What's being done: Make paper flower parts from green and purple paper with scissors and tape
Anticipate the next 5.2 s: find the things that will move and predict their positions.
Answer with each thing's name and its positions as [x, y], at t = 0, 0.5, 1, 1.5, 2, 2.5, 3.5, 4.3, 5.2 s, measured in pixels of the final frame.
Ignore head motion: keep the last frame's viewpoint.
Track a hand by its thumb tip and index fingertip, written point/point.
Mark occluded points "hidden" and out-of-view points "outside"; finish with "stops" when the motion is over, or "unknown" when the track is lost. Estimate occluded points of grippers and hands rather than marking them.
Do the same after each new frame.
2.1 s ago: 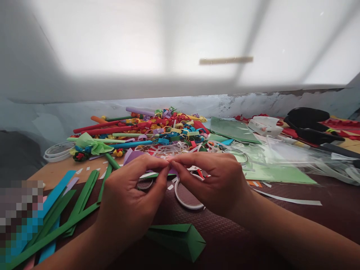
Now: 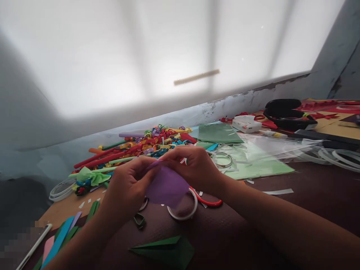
purple paper piece: [167, 185] [171, 194] [172, 198] [171, 192] [172, 185] [170, 190] [171, 193] [167, 203] [162, 154]
left hand: [166, 170]/[164, 166] [161, 172]/[165, 171] [162, 175]/[169, 172] [163, 178]/[168, 171] [87, 234]/[83, 214] [66, 148]/[70, 151] outside/[43, 260] unknown
right hand: [163, 161]/[159, 158] [160, 181]/[159, 179] [164, 176]/[159, 177] [167, 171]/[162, 174] [169, 162]/[166, 166] [168, 167]/[167, 168] [168, 170]/[167, 173] [168, 167]/[166, 171] [156, 135]/[152, 140]

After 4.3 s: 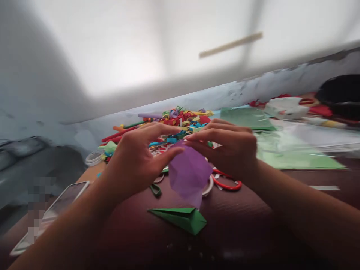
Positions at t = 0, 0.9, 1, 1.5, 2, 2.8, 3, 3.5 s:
purple paper piece: [190, 174] [184, 130] [180, 133] [182, 137] [177, 139] [180, 143] [179, 140] [181, 142]
right hand: [192, 141]/[190, 144] [179, 110]/[175, 115] [176, 109]/[173, 115] [180, 116]/[180, 120] [183, 112]/[179, 111] [179, 119]/[177, 123] [181, 121]/[181, 123] [181, 125]/[186, 123]

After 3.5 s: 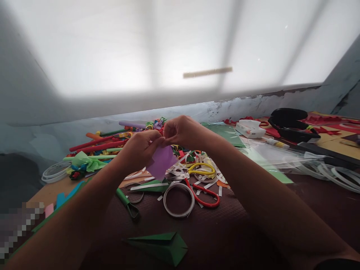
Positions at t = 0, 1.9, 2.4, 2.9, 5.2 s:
purple paper piece: [161, 161] [171, 171] [168, 171] [167, 167] hidden
left hand: [165, 139]/[161, 149] [163, 157]/[156, 164] unknown
right hand: [162, 143]/[166, 141] [173, 150]/[168, 155] [178, 152]/[178, 158] [173, 150]/[178, 158] unknown

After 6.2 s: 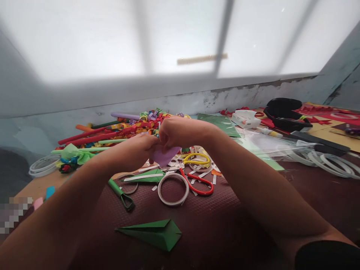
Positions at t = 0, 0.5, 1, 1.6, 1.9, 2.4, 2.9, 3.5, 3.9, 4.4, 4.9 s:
purple paper piece: [165, 154] [164, 153] [161, 151] [157, 148] [157, 145] [149, 141] [150, 137] [150, 133] [152, 156] [153, 158] [155, 171]
right hand: [168, 147]/[168, 148] [170, 148]/[166, 149] [169, 150]/[169, 149] [166, 148]/[164, 148] [162, 143]/[162, 148] [147, 140]/[155, 146] unknown

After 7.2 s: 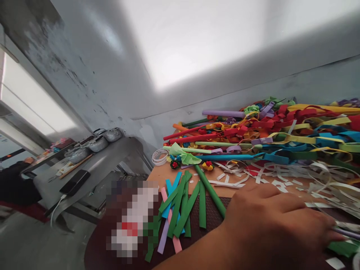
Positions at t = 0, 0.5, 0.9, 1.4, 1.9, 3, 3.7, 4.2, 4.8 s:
purple paper piece: [346, 231] [354, 231] outside outside [289, 189] [232, 202] [265, 181] hidden hidden

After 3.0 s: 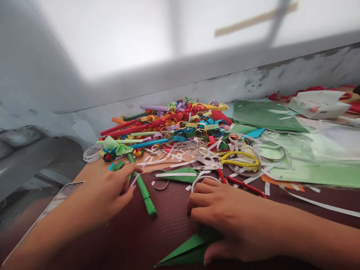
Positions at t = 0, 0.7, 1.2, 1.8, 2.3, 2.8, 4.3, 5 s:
purple paper piece: [136, 178] [165, 160] hidden hidden hidden hidden hidden hidden
folded green paper leaf: [191, 249] [196, 251] [197, 239] [195, 149] [209, 156] [198, 148] [201, 162] [215, 153]
white tape roll: [206, 187] [206, 187] [206, 187] [206, 187] [206, 187] [210, 192] [215, 178] [223, 175]
left hand: [137, 181]/[141, 174] [159, 155]/[159, 157] [180, 172]/[177, 176] [175, 158]/[174, 159] [192, 163]/[186, 179] [181, 155]/[178, 154] [199, 164]/[201, 165] [64, 212]/[43, 194]
right hand: [203, 265]/[204, 235] [197, 245]/[196, 228] [205, 233]/[201, 227] [224, 194]/[222, 184] [211, 155]/[213, 152] [233, 202]/[227, 202] [195, 165]/[201, 168] [206, 164]/[212, 169]

